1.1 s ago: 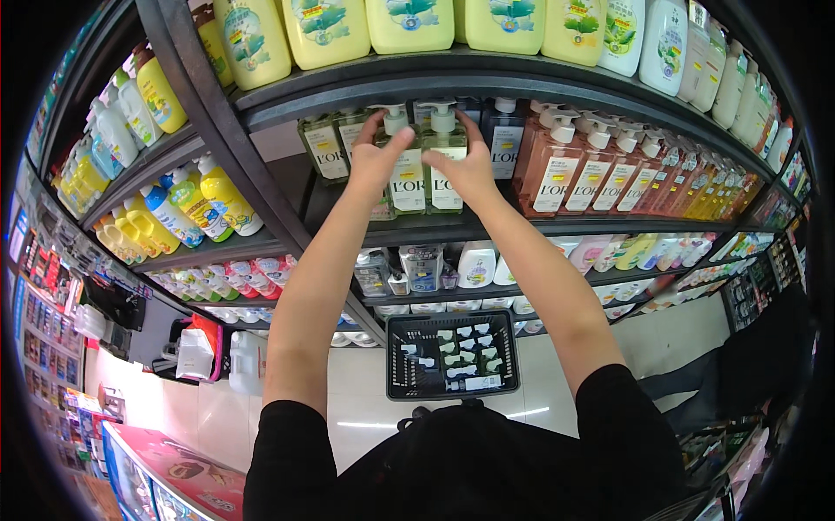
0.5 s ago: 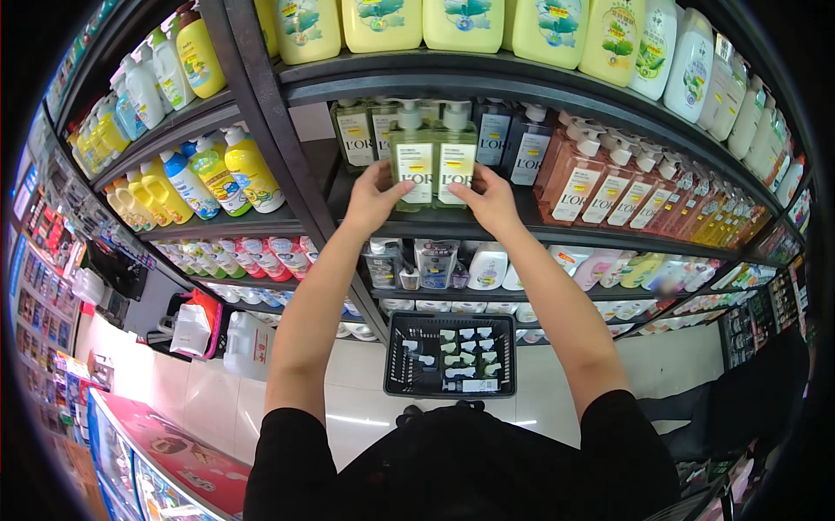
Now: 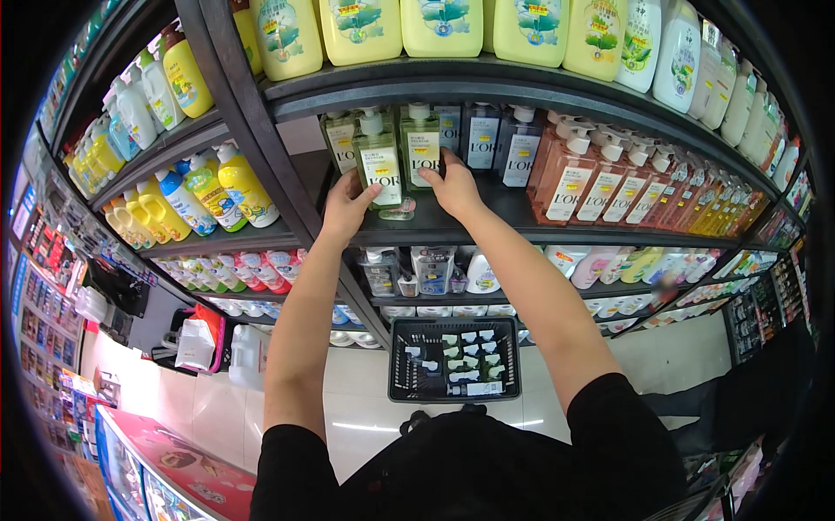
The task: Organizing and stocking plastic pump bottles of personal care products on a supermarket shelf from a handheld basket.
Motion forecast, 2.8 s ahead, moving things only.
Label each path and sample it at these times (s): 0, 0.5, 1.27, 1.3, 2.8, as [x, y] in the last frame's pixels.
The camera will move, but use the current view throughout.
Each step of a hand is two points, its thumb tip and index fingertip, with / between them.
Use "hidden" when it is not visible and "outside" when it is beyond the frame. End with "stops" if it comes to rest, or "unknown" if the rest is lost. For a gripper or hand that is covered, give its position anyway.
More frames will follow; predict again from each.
green L'Oreal pump bottle: [378, 165] [383, 170] [431, 160] [426, 159] [336, 158]
green L'Oreal pump bottle: [421, 148] [414, 136] [405, 132] stops
left hand: [378, 186]/[367, 168] [382, 192]/[374, 171] [415, 198]/[405, 174] [413, 197]/[403, 173] [329, 173]/[313, 168]
right hand: [421, 170]/[434, 152] [419, 163]/[431, 154] [428, 181]/[431, 161] [425, 182]/[429, 162] [361, 191]/[367, 179]

